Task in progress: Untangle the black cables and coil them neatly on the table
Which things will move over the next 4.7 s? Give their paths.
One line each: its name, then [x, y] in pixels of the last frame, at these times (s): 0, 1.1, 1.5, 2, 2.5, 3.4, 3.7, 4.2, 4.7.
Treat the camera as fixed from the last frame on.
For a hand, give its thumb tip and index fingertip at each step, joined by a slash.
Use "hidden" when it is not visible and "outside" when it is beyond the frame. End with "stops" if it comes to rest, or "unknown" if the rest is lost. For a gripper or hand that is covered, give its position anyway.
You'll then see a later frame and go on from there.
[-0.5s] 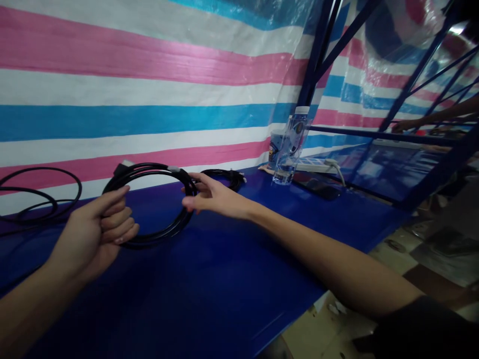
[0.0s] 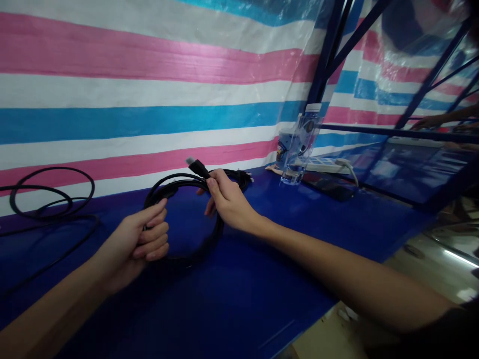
coiled black HDMI cable: [183, 217] [183, 204] [188, 203] [190, 212] [194, 217] [190, 217] [189, 204] [225, 170] [225, 178]
left hand: [169, 200]/[154, 226] [181, 201]/[155, 222] [154, 180]/[158, 202] [159, 183]/[157, 210] [183, 197]/[159, 235] [187, 217]/[148, 251] [172, 190]/[151, 220] [215, 149]/[208, 160] unknown
right hand: [206, 181]/[204, 185] [198, 186]/[203, 194] [200, 184]/[203, 186] [211, 174]/[208, 176] [193, 189]/[215, 197] [200, 189]/[219, 208] [199, 177]/[206, 199] [236, 147]/[238, 155] [227, 160]/[226, 161]

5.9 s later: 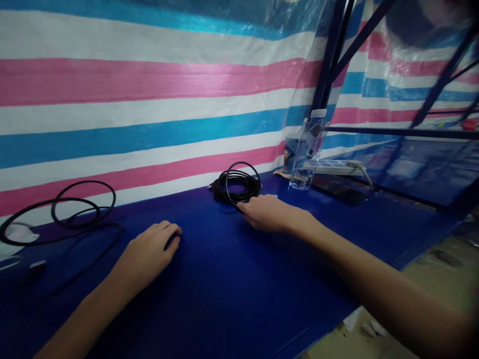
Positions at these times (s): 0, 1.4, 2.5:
right hand: [248, 213]/[247, 211] [253, 194]/[253, 186] [225, 203]/[226, 200]

